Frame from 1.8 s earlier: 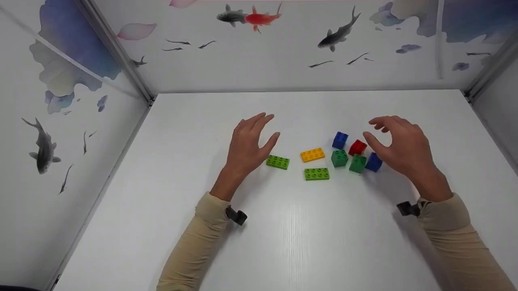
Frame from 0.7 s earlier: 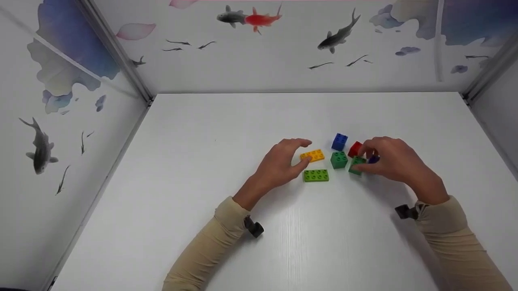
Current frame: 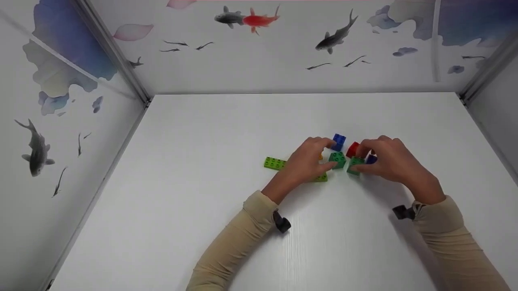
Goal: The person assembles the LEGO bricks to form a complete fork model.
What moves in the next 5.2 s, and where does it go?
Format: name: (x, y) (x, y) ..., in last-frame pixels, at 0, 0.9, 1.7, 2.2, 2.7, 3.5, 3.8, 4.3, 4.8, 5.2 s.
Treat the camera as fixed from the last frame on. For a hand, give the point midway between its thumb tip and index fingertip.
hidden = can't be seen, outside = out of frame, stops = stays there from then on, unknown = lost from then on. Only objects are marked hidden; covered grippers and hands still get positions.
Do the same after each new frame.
dark green square brick: (338, 159) (339, 157) (325, 179) (321, 183) (316, 179) (317, 183) stops
dark green square brick: (355, 166) (355, 166) (351, 165) (339, 163) (325, 170) (320, 174) stops
left hand: (338, 156) (342, 158) (330, 179) (326, 182) (320, 179) stops
right hand: (359, 166) (360, 167) (355, 165) (344, 163) (331, 172) (323, 176) stops

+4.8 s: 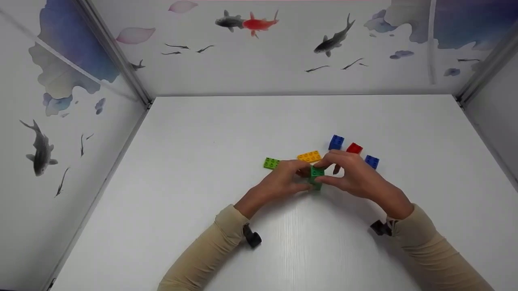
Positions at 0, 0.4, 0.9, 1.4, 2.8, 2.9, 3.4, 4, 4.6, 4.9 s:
dark green square brick: (315, 184) (316, 184) (316, 185) (316, 185) (303, 163) (299, 159) (278, 147) (274, 148) stops
dark green square brick: (317, 174) (318, 174) (317, 174) (317, 174) (302, 153) (298, 150) (277, 138) stops
left hand: (316, 182) (316, 182) (317, 182) (317, 183) (304, 162) (301, 159) (281, 145) (277, 148) (274, 163) (275, 173)
right hand: (320, 177) (320, 178) (321, 179) (321, 178) (320, 165) (320, 167) (319, 177) (320, 182) stops

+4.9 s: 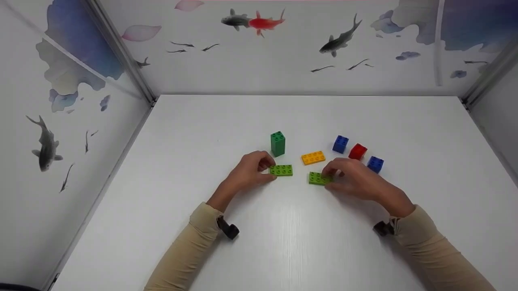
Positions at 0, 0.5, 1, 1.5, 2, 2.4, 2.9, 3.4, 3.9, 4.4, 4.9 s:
lime green flat plate: (281, 171) (297, 185) stops
blue square brick: (375, 165) (375, 165) (375, 165) (375, 165) (375, 165) (375, 165) (374, 165) (362, 165) (344, 172) (334, 182) (332, 184)
left hand: (279, 173) (293, 186) stops
right hand: (327, 183) (325, 188) (325, 191) (330, 180) (358, 164) (368, 162) (369, 165) (359, 166) (344, 173) (333, 181) (331, 184)

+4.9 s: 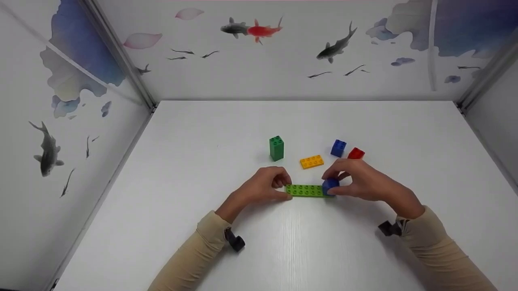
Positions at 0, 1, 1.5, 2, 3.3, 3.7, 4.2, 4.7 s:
right hand: (329, 187) (329, 188) (329, 188) (330, 188) (329, 189) (328, 185) (327, 184) (332, 173)

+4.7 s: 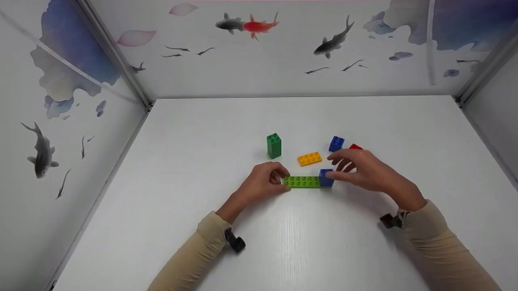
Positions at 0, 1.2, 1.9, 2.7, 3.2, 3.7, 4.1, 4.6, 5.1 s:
red square brick: (355, 148) (352, 155) (346, 159) (328, 155) (317, 163) (312, 173) stops
right hand: (330, 170) (352, 157) (346, 160) (334, 156) (323, 165) (317, 175) (316, 177) stops

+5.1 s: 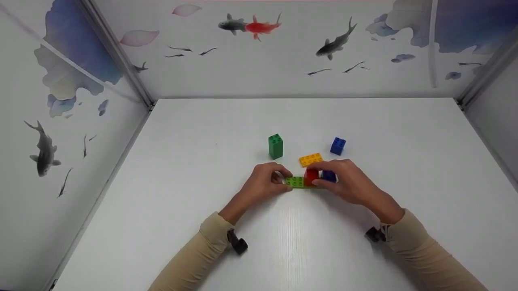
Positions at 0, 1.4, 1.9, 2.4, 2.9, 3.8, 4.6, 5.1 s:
right hand: (313, 179) (313, 179) (313, 180) (314, 180) (314, 178) (339, 140) (340, 149) (338, 148)

